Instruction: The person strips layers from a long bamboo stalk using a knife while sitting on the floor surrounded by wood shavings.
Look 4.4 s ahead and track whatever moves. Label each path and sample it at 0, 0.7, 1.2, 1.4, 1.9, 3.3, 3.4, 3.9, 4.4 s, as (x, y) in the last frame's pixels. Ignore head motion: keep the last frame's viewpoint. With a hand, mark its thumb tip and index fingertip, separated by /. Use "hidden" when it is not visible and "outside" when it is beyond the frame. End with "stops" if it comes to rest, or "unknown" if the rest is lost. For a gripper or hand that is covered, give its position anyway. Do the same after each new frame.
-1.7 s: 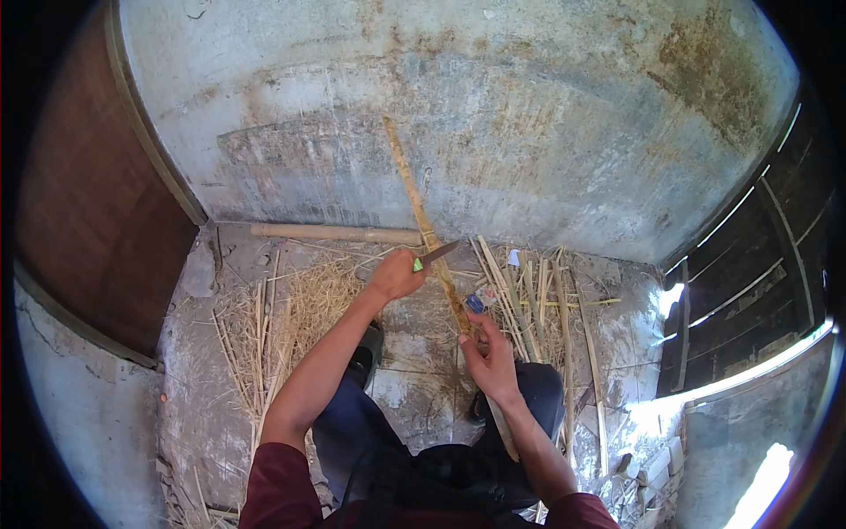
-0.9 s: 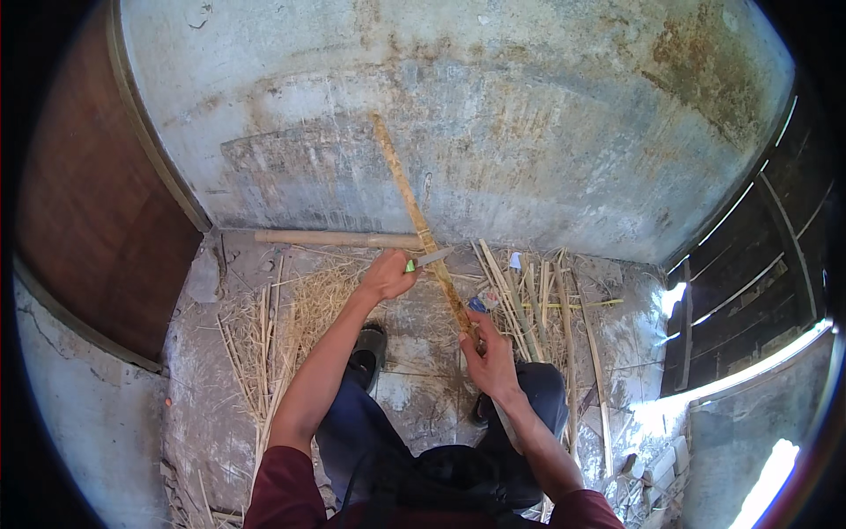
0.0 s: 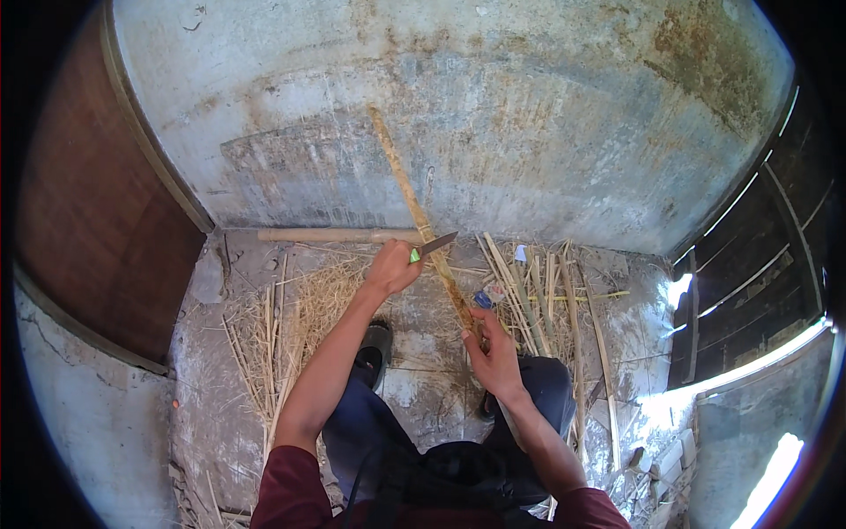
knife with green handle: (423, 250) (424, 242) (437, 247) (423, 245) (409, 244) (419, 248) (421, 247) (386, 235) (412, 251)
left hand: (422, 258)/(413, 262) (424, 251)/(413, 257) (428, 255)/(418, 258) (412, 245)/(401, 249) (408, 248)/(397, 253) (420, 256)/(408, 262) (422, 255)/(410, 262) (387, 242)/(377, 252) (413, 259)/(397, 265)
right hand: (470, 334)/(474, 313) (474, 336)/(479, 315) (482, 335)/(486, 317) (477, 339)/(481, 320) (469, 341)/(473, 320) (474, 343)/(479, 327) (475, 342)/(480, 326) (465, 346)/(469, 330) (464, 343)/(465, 329)

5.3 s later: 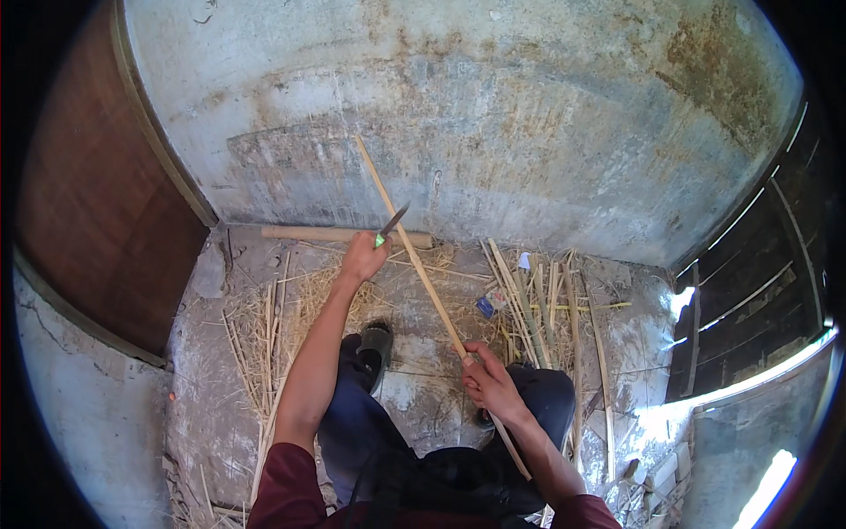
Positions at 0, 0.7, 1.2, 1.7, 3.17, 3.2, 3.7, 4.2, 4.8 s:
long bamboo strip: (439, 305) (461, 300) (460, 297) (450, 296) (504, 308) (506, 307) (499, 302) (502, 305) (495, 302)
knife with green handle: (385, 233) (430, 266) (429, 258) (396, 236) (404, 232) (406, 230) (416, 238) (432, 252) (454, 280)
left hand: (389, 242)/(379, 251) (428, 275)/(413, 276) (429, 268)/(412, 273) (398, 246)/(386, 256) (425, 230)/(430, 236) (427, 230)/(433, 237) (441, 233)/(444, 244) (455, 248)/(455, 261) (458, 286)/(445, 294)
right hand: (467, 360)/(456, 352) (480, 341)/(460, 340) (481, 342)/(460, 345) (474, 346)/(455, 349) (545, 357)/(523, 363) (546, 360)/(524, 365) (553, 359)/(559, 323) (495, 320)/(503, 282) (496, 320)/(493, 310)

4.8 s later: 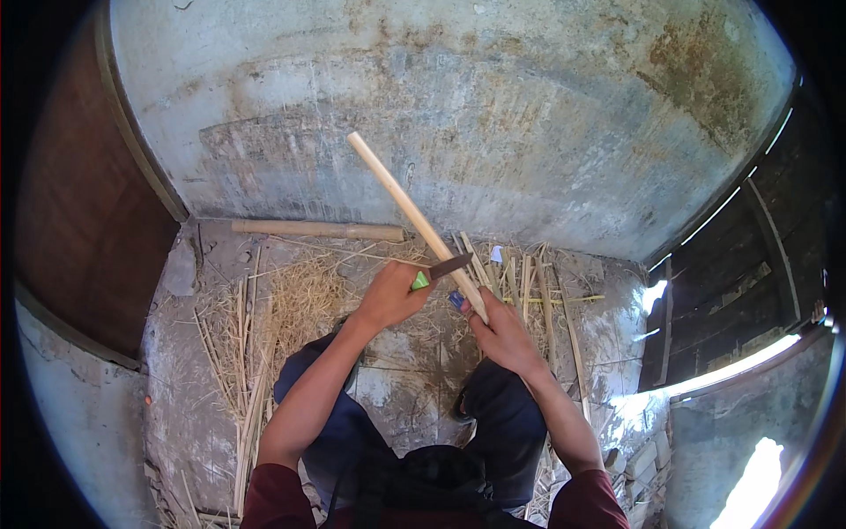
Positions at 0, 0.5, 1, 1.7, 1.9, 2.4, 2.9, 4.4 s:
long bamboo strip: (473, 296) (476, 293) (472, 293) (482, 283) (485, 281) (483, 279) (483, 277) (523, 308)
knife with green handle: (431, 274) (455, 298) (464, 307) (477, 298) (479, 294) (476, 290) (474, 283) (365, 234)
left hand: (435, 280)/(422, 289) (456, 309)/(440, 312) (461, 313)/(450, 316) (466, 304)/(461, 304) (472, 303)/(464, 302) (464, 299)/(458, 297) (459, 289)/(454, 289) (362, 258)/(352, 256)
right hand: (475, 315)/(472, 305) (469, 324)/(473, 312) (464, 326)/(465, 317) (477, 312)/(480, 306) (481, 307)/(485, 305) (479, 303)/(481, 298) (478, 298)/(483, 299) (528, 342)/(524, 340)

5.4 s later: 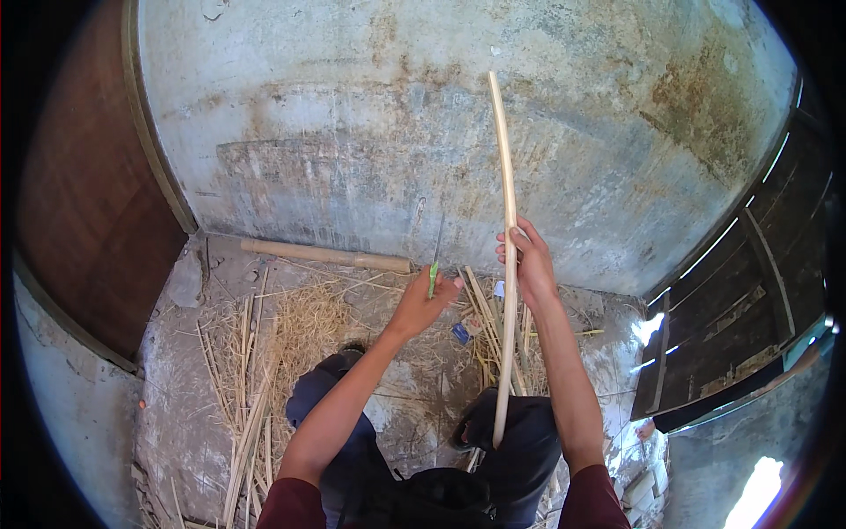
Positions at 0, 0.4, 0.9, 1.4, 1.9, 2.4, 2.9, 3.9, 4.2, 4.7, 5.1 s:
long bamboo strip: (510, 259) (494, 224) (471, 253) (470, 259) (478, 251) (475, 237) (446, 244) (455, 247) (448, 247) (439, 249) (440, 249)
left hand: (455, 283)/(443, 288) (472, 293)/(454, 281) (451, 287)/(442, 280) (447, 291)/(446, 278) (458, 285)/(450, 289) (440, 277)/(424, 288) (433, 284)/(428, 291) (430, 273)/(429, 270) (427, 276)/(418, 273) (417, 275)/(412, 262) (422, 280)/(410, 274)
right hand: (514, 230)/(510, 219) (494, 244)/(490, 232) (479, 269)/(486, 256) (440, 290)/(448, 275) (474, 271)/(465, 262) (480, 267)/(466, 271) (454, 273)/(443, 279) (465, 269)/(448, 274) (459, 270)/(444, 277) (454, 276)/(439, 287) (452, 276)/(440, 286)

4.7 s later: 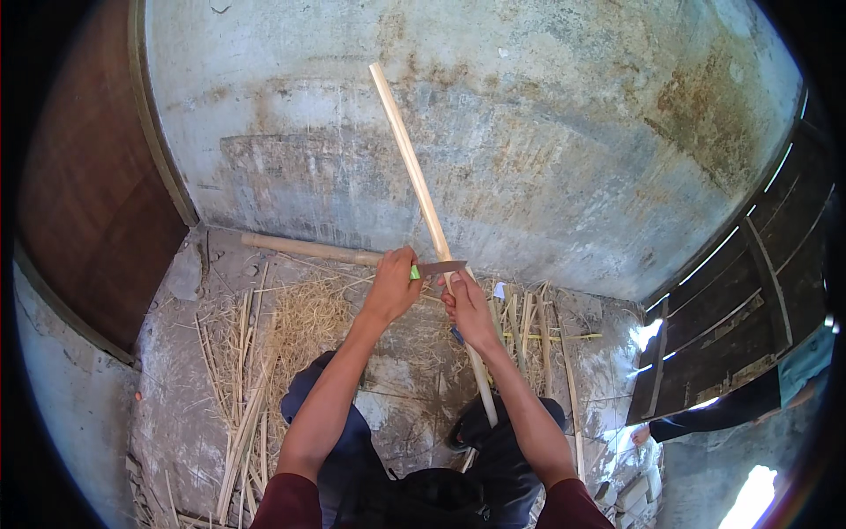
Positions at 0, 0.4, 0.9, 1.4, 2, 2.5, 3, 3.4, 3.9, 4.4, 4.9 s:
long bamboo strip: (442, 249) (443, 249) (460, 246) (426, 256) (421, 258) (421, 258) (418, 260) (418, 264) (427, 263) (432, 262) (439, 263)
knife with green handle: (424, 270) (423, 270) (433, 266) (416, 273) (405, 273) (406, 279) (408, 279) (407, 280) (415, 276) (418, 273) (415, 267)
left hand: (419, 274)/(414, 261) (423, 279)/(412, 273) (436, 279)/(417, 266) (413, 279)/(403, 278) (398, 271)/(389, 278) (398, 284)/(387, 288) (403, 278)/(393, 284) (399, 285)/(393, 282) (409, 275)/(396, 280) (416, 275)/(406, 278) (409, 266)/(402, 269)
right hand: (456, 276)/(441, 286) (454, 276)/(441, 286) (469, 270)/(454, 280) (444, 284)/(434, 290) (437, 293)/(434, 297) (435, 293)/(434, 291) (433, 295)/(430, 287) (432, 296)/(429, 290) (439, 295)/(439, 288) (444, 291)/(443, 290) (448, 295)/(448, 294)

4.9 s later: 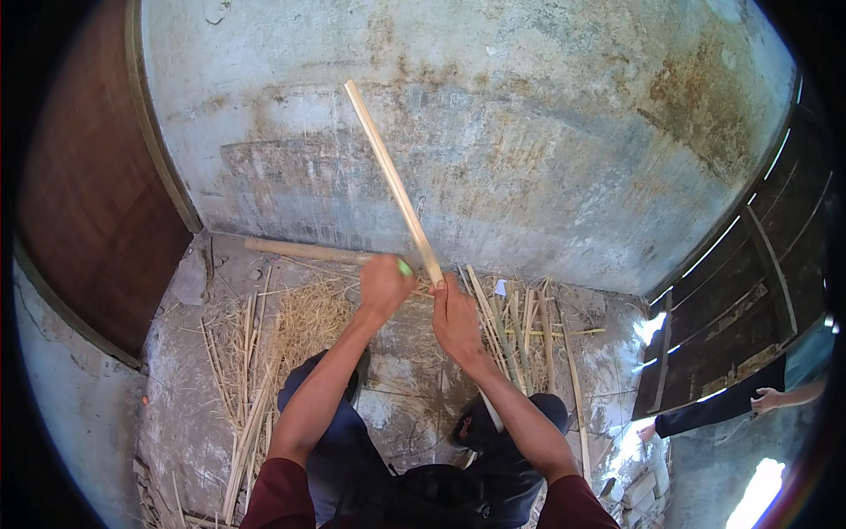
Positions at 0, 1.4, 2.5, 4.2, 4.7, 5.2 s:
long bamboo strip: (428, 258) (402, 290) (420, 269) (451, 300) (456, 299) (460, 297)
knife with green handle: (407, 263) (331, 229) (407, 265) (428, 289) (433, 282) (437, 281)
left hand: (400, 262)/(394, 266) (339, 229)/(335, 247) (401, 272)/(391, 277) (427, 298)/(413, 309) (424, 293)/(415, 294) (428, 291)/(419, 292)
right hand: (438, 289)/(439, 289) (424, 311)/(423, 316) (431, 290)/(429, 271) (453, 308)/(453, 296) (457, 308)/(460, 302) (462, 307)/(465, 302)

